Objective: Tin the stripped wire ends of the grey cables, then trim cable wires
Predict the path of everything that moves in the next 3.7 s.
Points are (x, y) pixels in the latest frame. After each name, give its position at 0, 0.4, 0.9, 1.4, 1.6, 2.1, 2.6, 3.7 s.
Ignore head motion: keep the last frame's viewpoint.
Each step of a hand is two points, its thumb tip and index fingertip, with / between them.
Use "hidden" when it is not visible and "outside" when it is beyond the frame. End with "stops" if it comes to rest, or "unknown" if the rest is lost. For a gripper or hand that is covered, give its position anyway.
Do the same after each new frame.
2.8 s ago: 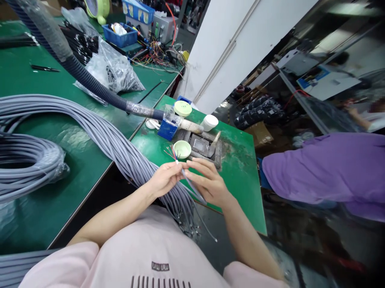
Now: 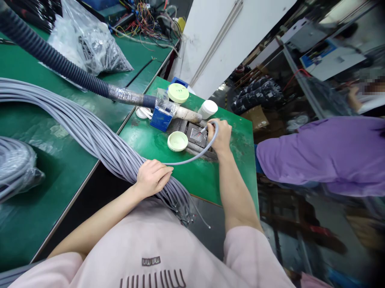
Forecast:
grey cable with stripped wire ends: (212, 141) (228, 145) (201, 202) (202, 211) (201, 211) (200, 212) (200, 212) (193, 200)
left hand: (170, 173)/(174, 170) (171, 173)/(174, 170) (193, 182)/(190, 199) (195, 182)/(188, 199) (194, 180)/(188, 197) (193, 178)/(186, 197) (192, 177)/(188, 192) (192, 193)/(182, 193)
right hand: (208, 124)/(206, 124) (214, 131)/(209, 129) (199, 203)/(191, 205) (197, 206)/(195, 203) (196, 206)/(193, 203) (194, 205)/(192, 202) (193, 206)/(191, 203) (188, 201)/(192, 209)

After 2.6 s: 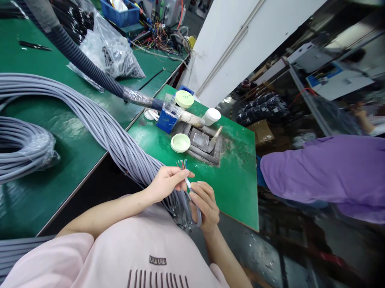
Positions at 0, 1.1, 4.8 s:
grey cable with stripped wire ends: (197, 204) (191, 192) (206, 223)
left hand: (192, 170)/(187, 186) (191, 181)/(181, 185) unknown
right hand: (191, 200)/(189, 195) (187, 192)/(190, 203) (221, 230)/(219, 228)

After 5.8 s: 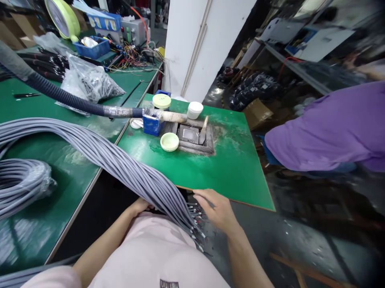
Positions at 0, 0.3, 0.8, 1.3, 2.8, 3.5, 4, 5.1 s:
translucent plastic jar: (194, 113) (194, 113) (193, 113) (196, 105) (127, 155) (141, 156) (158, 155) (162, 156)
white jar lid: (196, 106) (196, 106) (195, 105) (203, 95) (198, 168) stops
shallow light green dish: (170, 142) (170, 142) (170, 142) (170, 142) (170, 142) (170, 141) (170, 137) (160, 140)
left hand: (158, 201)/(158, 205) (151, 212)/(145, 217) (134, 198)/(140, 197) (169, 162)/(172, 152) (130, 167)/(122, 142) (144, 167)/(128, 140) (163, 167)/(147, 137) (168, 169)/(153, 135)
right hand: (199, 197)/(192, 194) (208, 130)/(205, 127) (190, 113)/(193, 102) (200, 103)/(200, 91) (175, 154)/(177, 128) (170, 151)/(170, 124) (175, 150)/(163, 116) (176, 144)/(149, 141)

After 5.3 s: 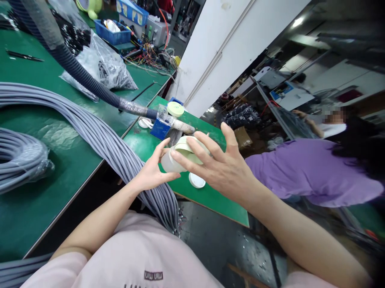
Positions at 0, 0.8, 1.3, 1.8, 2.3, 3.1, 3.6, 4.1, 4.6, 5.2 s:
translucent plastic jar: (173, 161) (172, 163) (170, 163) (143, 150) (147, 151) (175, 177) (175, 176) (174, 175) stops
white jar lid: (197, 180) (197, 180) (197, 180) (197, 180) (196, 179) (196, 172) (189, 176) (188, 173) stops
shallow light green dish: (189, 150) (188, 156) (189, 154) (175, 144) (171, 143) stops
left hand: (181, 175)/(170, 138) (180, 179)/(170, 138) (176, 178)/(166, 137) (148, 166)/(129, 128) (152, 167)/(134, 131) (177, 194)/(170, 150) (181, 194)/(175, 150) (181, 193)/(176, 148) (178, 192)/(175, 147) (179, 190)/(176, 147)
right hand: (196, 160)/(169, 157) (191, 174)/(166, 175) (194, 166)/(175, 153) (171, 151)/(181, 130) (189, 171)/(190, 155) (200, 189)/(190, 156) (191, 191)/(178, 164) (186, 191)/(181, 158) (184, 185)/(175, 156) (185, 182)/(177, 149)

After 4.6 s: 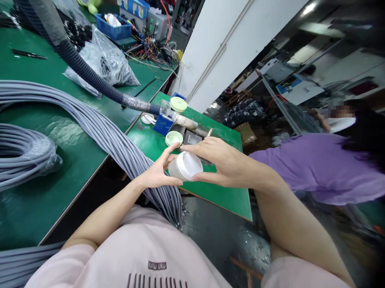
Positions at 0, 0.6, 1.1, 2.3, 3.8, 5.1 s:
translucent plastic jar: (177, 167) (178, 167) (178, 165) (214, 118) hidden (206, 125)
white jar lid: (190, 165) (190, 163) (189, 159) (223, 112) (211, 121) (211, 121)
light green round lid: (179, 103) (179, 103) (179, 103) (179, 103) (188, 120) (177, 136)
left hand: (182, 185)/(178, 142) (183, 183)/(179, 141) (183, 180)/(178, 140) (165, 158)/(157, 136) (160, 157)/(157, 142) (116, 177)/(119, 178)
right hand: (188, 178)/(179, 150) (189, 175)/(181, 143) (191, 176)/(178, 146) (216, 115)/(227, 102) (185, 128)/(185, 112) (185, 164)/(184, 153)

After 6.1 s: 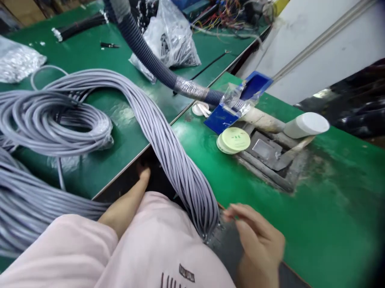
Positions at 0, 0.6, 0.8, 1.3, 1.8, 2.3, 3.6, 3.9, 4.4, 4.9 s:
black cloth: hidden (189, 200) (206, 201) (224, 198) (198, 197) (202, 198) (205, 186) (214, 206) (202, 182) (220, 194)
left hand: (148, 156)/(146, 156) (194, 199)/(193, 209) (209, 202)/(203, 212) (232, 212)/(235, 190) (202, 179)/(219, 177) (210, 172)/(209, 174) (213, 164)/(219, 161) (229, 185)/(234, 191) (215, 171)/(219, 172) (227, 174)/(241, 175)
right hand: (236, 219)/(232, 209) (191, 202)/(188, 203) (215, 200)/(207, 207) (231, 192)/(219, 196) (202, 195)/(197, 195) (213, 211)/(207, 213) (223, 212)/(219, 191) (223, 182)/(217, 171) (204, 193)/(204, 173) (261, 205)/(232, 191)

